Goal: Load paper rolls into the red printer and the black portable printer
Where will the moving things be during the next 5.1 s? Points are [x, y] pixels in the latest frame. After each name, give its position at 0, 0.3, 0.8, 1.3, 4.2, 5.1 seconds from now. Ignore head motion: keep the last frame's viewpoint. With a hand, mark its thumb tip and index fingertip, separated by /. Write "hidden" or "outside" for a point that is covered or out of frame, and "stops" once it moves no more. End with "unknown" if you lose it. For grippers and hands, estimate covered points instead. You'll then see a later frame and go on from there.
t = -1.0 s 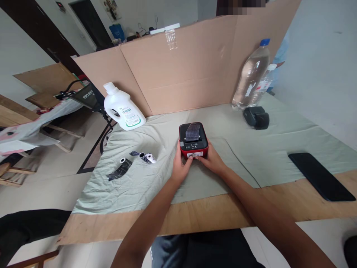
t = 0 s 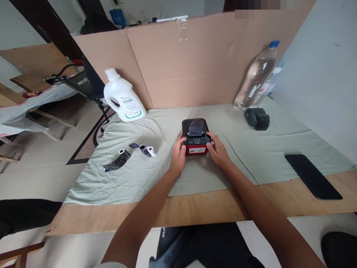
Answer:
red printer with black lid: [195, 137] [195, 137] [195, 137] [197, 137] [196, 127] [195, 131]
thin paper roll with long dark tail: [120, 157] [120, 157] [120, 157] [120, 157] [120, 157] [163, 157]
left hand: [184, 144]/[187, 139] [181, 141]/[186, 139] [181, 140]/[185, 140] [194, 136]/[191, 125] [190, 137]/[184, 127] [188, 135]/[183, 132]
right hand: [207, 142]/[205, 133] [207, 142]/[205, 133] [207, 142]/[205, 132] [207, 143]/[205, 131] [131, 147]/[129, 141] [165, 146]/[171, 143]

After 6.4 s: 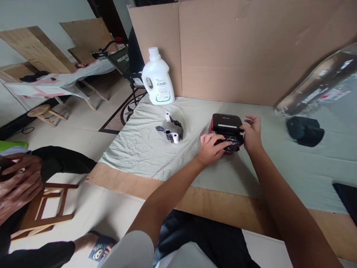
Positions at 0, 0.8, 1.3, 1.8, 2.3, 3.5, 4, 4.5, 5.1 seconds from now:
white paper roll with dark tail: [170, 118] [170, 118] [170, 118] [170, 118] [170, 118] [170, 118] [149, 103] [139, 145] [140, 144]
left hand: [221, 146]/[230, 143] [214, 137]/[215, 131] [214, 137]/[215, 132] [213, 138]/[213, 130] [213, 136]/[212, 129] [166, 120]/[173, 115] [145, 109]/[144, 112] [142, 140]/[139, 146] [144, 149]/[136, 142]
right hand: [238, 124]/[240, 115] [237, 131]/[235, 121] [238, 129]/[234, 120] [239, 131]/[236, 124] [240, 130]/[237, 124] [239, 129]/[236, 125] [239, 128]/[237, 125] [239, 128]/[237, 125] [240, 133]/[237, 132]

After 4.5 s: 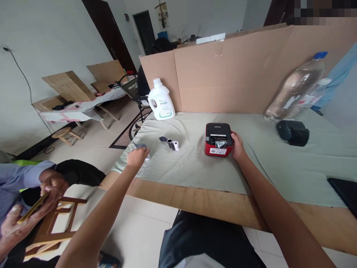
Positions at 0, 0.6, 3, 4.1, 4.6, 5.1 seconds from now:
red printer with black lid: [218, 140] [219, 140] [167, 121] stops
black portable printer: [292, 132] [292, 132] [292, 132] [291, 131] [233, 138] [218, 142]
left hand: [148, 150]/[146, 155] [150, 157]/[143, 151] [158, 120]/[159, 117] [202, 183]/[209, 173] stops
right hand: [230, 133]/[229, 131] [232, 137]/[230, 137] [172, 130]/[176, 119] [280, 136]/[311, 127] [227, 145]/[239, 137] [211, 148]/[224, 143]

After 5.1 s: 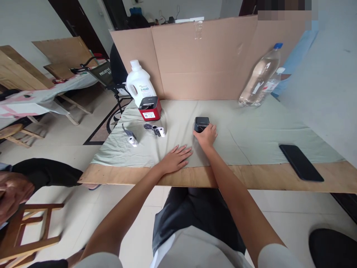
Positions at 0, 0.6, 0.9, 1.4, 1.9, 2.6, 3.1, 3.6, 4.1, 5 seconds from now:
left hand: [188, 162]/[193, 153] [187, 138]/[190, 139] [194, 123]/[193, 120] [195, 127]/[195, 123] [194, 126]/[195, 124] [196, 126]/[194, 125] [196, 127]/[194, 126] [197, 126]/[195, 125] [195, 127]/[194, 125] [194, 126]/[194, 127]

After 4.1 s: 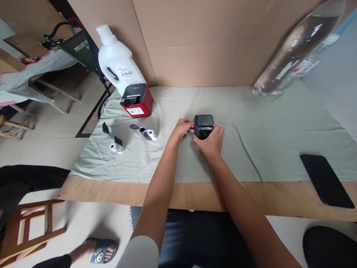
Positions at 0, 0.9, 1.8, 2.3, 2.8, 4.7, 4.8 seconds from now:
small paper roll with curled black tail: hidden hidden hidden hidden hidden [135, 148] [122, 148]
left hand: [194, 127]/[192, 125] [192, 125]/[193, 127] [194, 126]/[192, 127] [194, 127]/[195, 120] [192, 126]/[197, 116] [130, 149]/[125, 152] [120, 153]/[116, 156]
right hand: [196, 136]/[210, 126] [194, 135]/[209, 126] [194, 136]/[208, 127] [195, 135]/[211, 124] [195, 136]/[211, 123] [221, 128]/[222, 123] [220, 129]/[222, 125]

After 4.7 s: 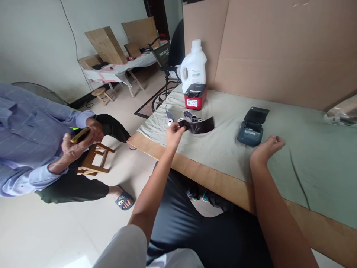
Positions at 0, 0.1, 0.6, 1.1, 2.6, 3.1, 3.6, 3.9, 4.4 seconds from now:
white paper roll with dark tail: [170, 121] [170, 121] [170, 121] [170, 114] [241, 127] [249, 138] [253, 130] [256, 125] [251, 129]
small paper roll with curled black tail: [192, 125] [183, 123] [179, 115] [183, 120] stops
left hand: [185, 127]/[181, 128] [176, 127]/[173, 128] [182, 118]/[176, 122] [184, 121]/[177, 120] [249, 124]/[242, 119] unknown
right hand: [272, 139]/[274, 135] [270, 139]/[274, 137] [264, 139]/[273, 136] [263, 138]/[274, 136] [271, 133]/[269, 131] [250, 138]/[245, 132] [256, 130]/[251, 128] [259, 125]/[255, 122] [253, 128]/[253, 126]

